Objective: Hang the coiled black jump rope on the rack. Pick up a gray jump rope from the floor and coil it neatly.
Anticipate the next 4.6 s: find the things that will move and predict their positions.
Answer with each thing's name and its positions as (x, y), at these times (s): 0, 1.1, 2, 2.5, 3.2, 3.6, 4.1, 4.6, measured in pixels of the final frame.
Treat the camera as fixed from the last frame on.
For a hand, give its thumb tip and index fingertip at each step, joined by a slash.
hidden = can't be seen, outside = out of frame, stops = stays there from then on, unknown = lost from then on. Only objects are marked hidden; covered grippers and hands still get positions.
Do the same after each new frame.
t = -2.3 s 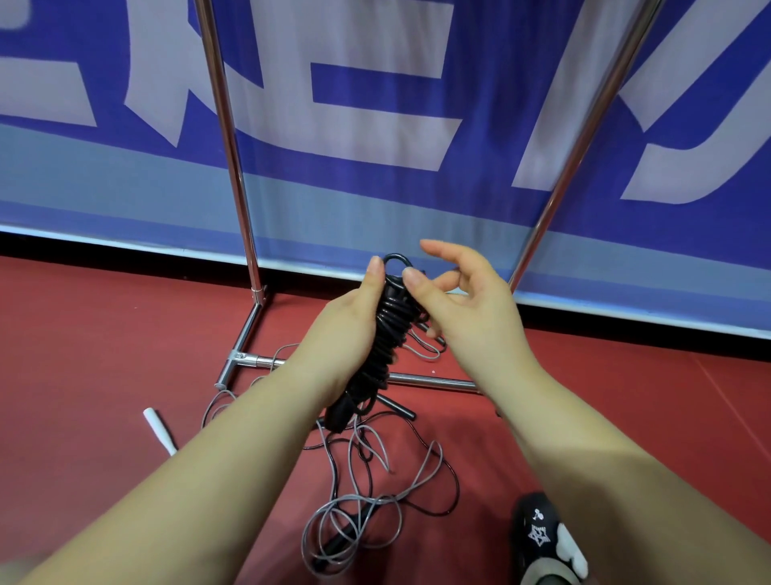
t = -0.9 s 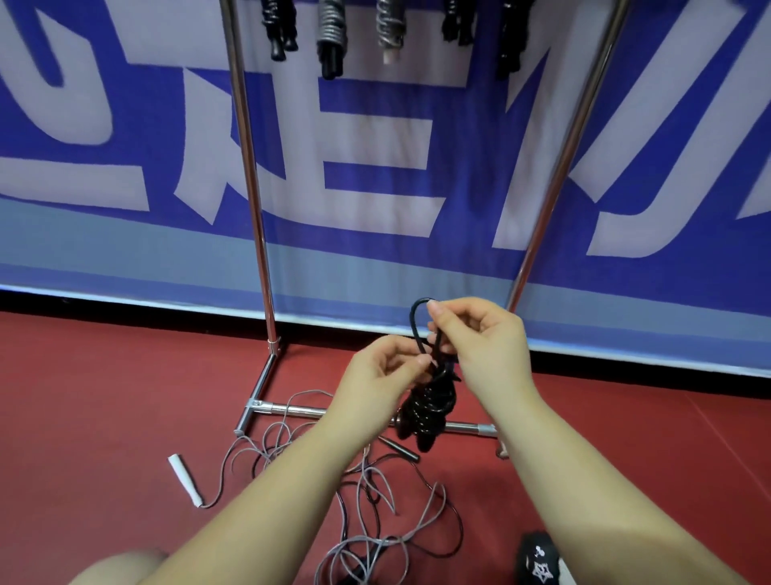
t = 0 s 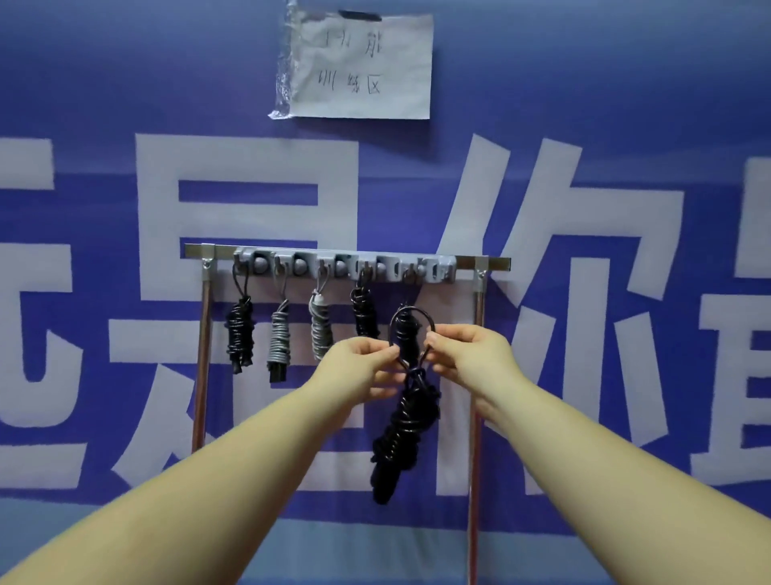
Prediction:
coiled black jump rope: (406, 425) (451, 344) (446, 348) (446, 348) hidden hidden hidden hidden
left hand: (398, 346)/(401, 352) (445, 301)/(448, 296) (329, 487)/(331, 429) outside/(305, 539) outside outside outside outside
right hand: (426, 336)/(427, 330) (460, 286)/(458, 286) (346, 494)/(353, 432) outside/(325, 532) outside outside outside outside

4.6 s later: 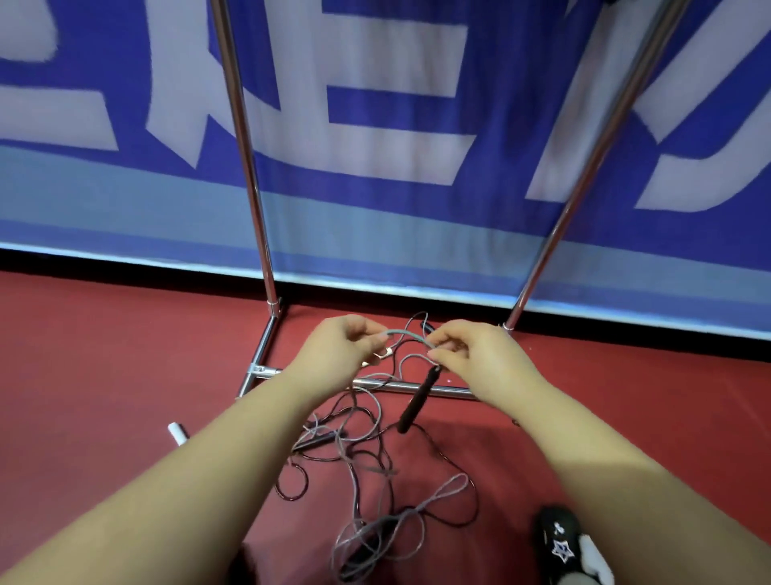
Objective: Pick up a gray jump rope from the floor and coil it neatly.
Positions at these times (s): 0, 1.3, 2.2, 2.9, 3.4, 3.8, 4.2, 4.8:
gray jump rope with black handles: (379, 428) (418, 447) (421, 450) (436, 429) (414, 437) (410, 425) (420, 427) (416, 441)
left hand: (386, 336)/(389, 341) (444, 396)/(431, 399) (388, 342)/(388, 344) (420, 384)/(423, 381) (372, 329)/(383, 327) (387, 346)/(393, 343) (421, 381)/(420, 380) (378, 333)/(393, 328)
right hand: (428, 353)/(425, 348) (463, 332)/(453, 326) (442, 361)/(444, 370) (490, 304)/(477, 311) (406, 420)/(408, 411) (432, 338)/(428, 351) (464, 310)/(459, 319) (413, 378)/(417, 393)

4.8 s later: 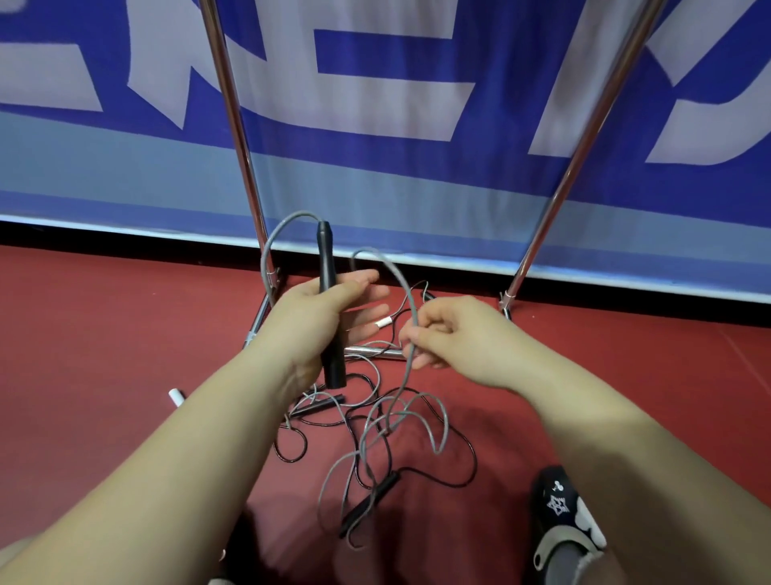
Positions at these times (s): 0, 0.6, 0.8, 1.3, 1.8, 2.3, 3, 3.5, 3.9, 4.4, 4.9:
gray jump rope with black handles: (392, 374) (384, 362) (383, 357) (378, 370) (398, 353) (381, 348) (368, 352) (355, 360) (386, 358) (400, 349) (387, 347)
left hand: (364, 281)/(379, 276) (399, 325)/(405, 327) (372, 300)/(384, 300) (363, 281)/(380, 283) (406, 322)/(413, 323) (370, 280)/(383, 276) (339, 260)/(349, 258) (336, 257)/(355, 267) (404, 324)/(412, 323) (405, 308)/(414, 315) (381, 279)/(393, 282)
right hand: (400, 328)/(405, 344) (456, 247)/(432, 262) (395, 307)/(392, 315) (404, 296)/(404, 304) (446, 257)/(437, 263) (392, 342)/(397, 334) (397, 349)/(403, 327) (392, 295)/(387, 304) (444, 255)/(440, 258) (429, 276)/(427, 282) (399, 318)/(408, 318)

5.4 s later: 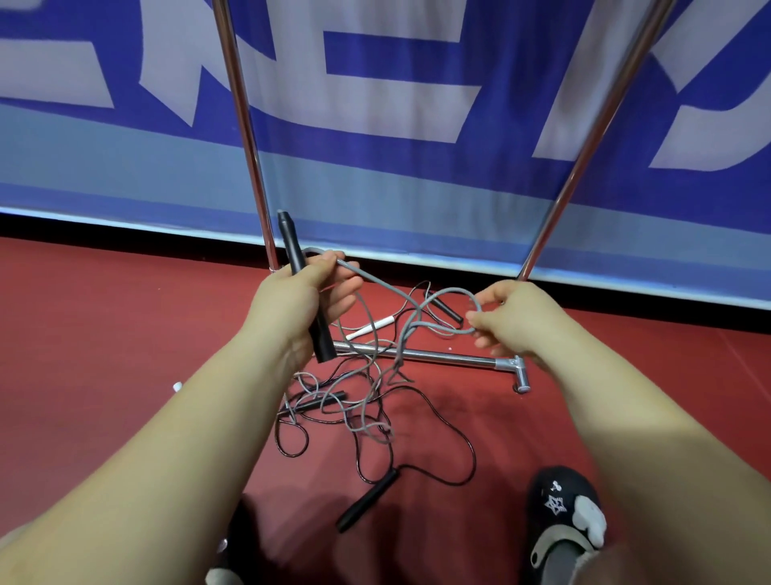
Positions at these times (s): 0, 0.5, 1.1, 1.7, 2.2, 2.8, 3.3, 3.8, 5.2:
gray jump rope with black handles: (385, 326) (369, 340) (374, 339) (384, 340) (363, 318) (347, 331) (372, 336) (363, 341) (360, 351)
left hand: (334, 252)/(345, 256) (365, 261)/(377, 266) (400, 294)/(412, 296) (412, 301)/(414, 297) (319, 232)/(316, 234) (367, 268)/(365, 270) (376, 268)/(382, 266) (334, 238)/(340, 239) (348, 245)/(354, 251)
right hand: (464, 316)/(463, 309) (389, 318)/(389, 311) (412, 280)/(414, 274) (417, 283)/(419, 276) (450, 347)/(455, 339) (404, 265)/(436, 283) (371, 339)/(388, 335) (390, 361)/(391, 347) (368, 348)/(371, 328)

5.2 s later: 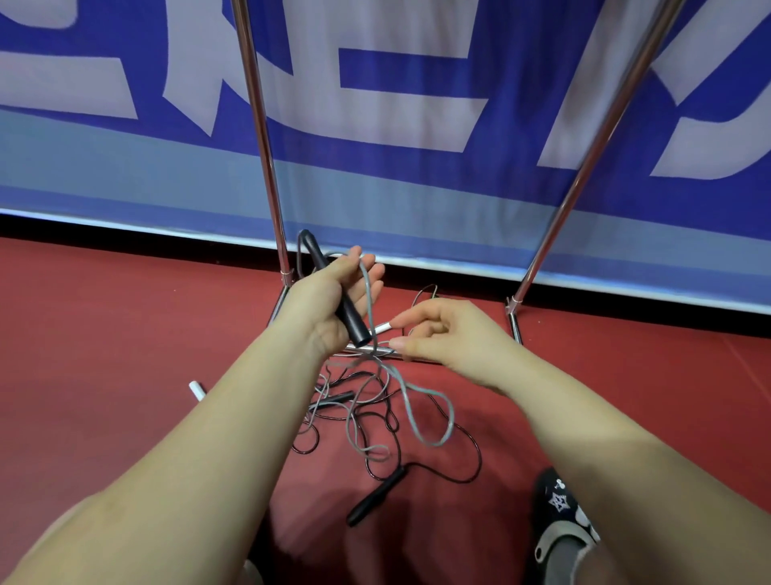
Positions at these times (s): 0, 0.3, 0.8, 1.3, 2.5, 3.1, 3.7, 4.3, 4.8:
gray jump rope with black handles: (376, 350) (390, 346) (406, 324) (388, 329) (361, 316) (371, 317) (376, 323) (372, 329) (372, 337)
left hand: (365, 251)/(371, 257) (376, 248)/(384, 248) (420, 297)/(430, 297) (401, 295)/(413, 294) (378, 276)/(384, 275) (326, 250)/(329, 251) (397, 294)/(405, 304) (388, 281)/(390, 291) (372, 261)/(385, 279)
right hand: (384, 347)/(386, 328) (383, 352)/(389, 354) (423, 283)/(426, 283) (406, 299)/(408, 308) (398, 305)/(402, 305) (445, 287)/(434, 300) (413, 287)/(401, 292) (403, 299)/(405, 316) (401, 311)/(406, 314)

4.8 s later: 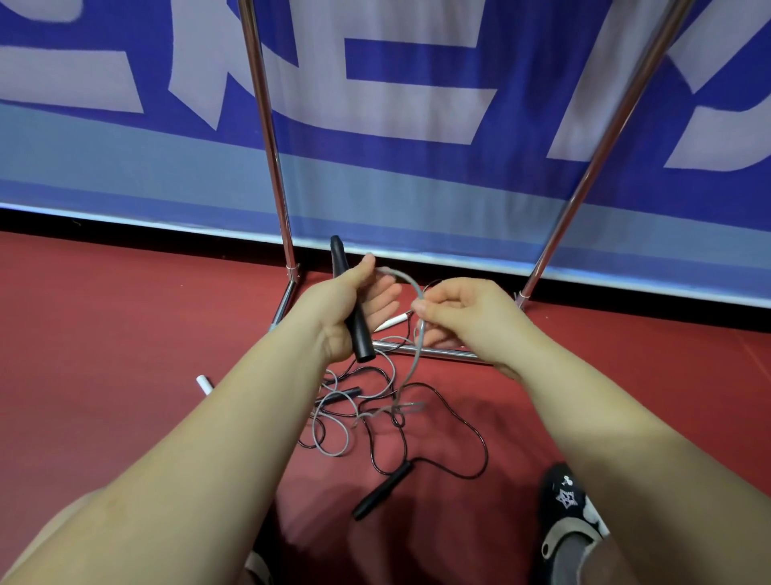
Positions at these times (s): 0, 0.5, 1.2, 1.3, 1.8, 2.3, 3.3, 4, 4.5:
gray jump rope with black handles: (379, 332) (412, 325) (384, 317) (390, 315) (404, 323) (388, 329) (397, 320) (389, 316) (427, 302)
left hand: (379, 254)/(392, 273) (432, 312)/(438, 316) (391, 265)/(404, 267) (412, 280)/(427, 283) (415, 295)/(426, 294) (401, 268)/(416, 279) (410, 282)/(417, 283) (386, 239)/(398, 238) (438, 275)/(447, 274)
right hand: (409, 306)/(413, 308) (472, 252)/(469, 261) (425, 285)/(419, 287) (440, 270)/(437, 271) (448, 264)/(436, 277) (435, 277)/(429, 281) (452, 259)/(449, 265) (421, 300)/(425, 303) (485, 226)/(472, 233)

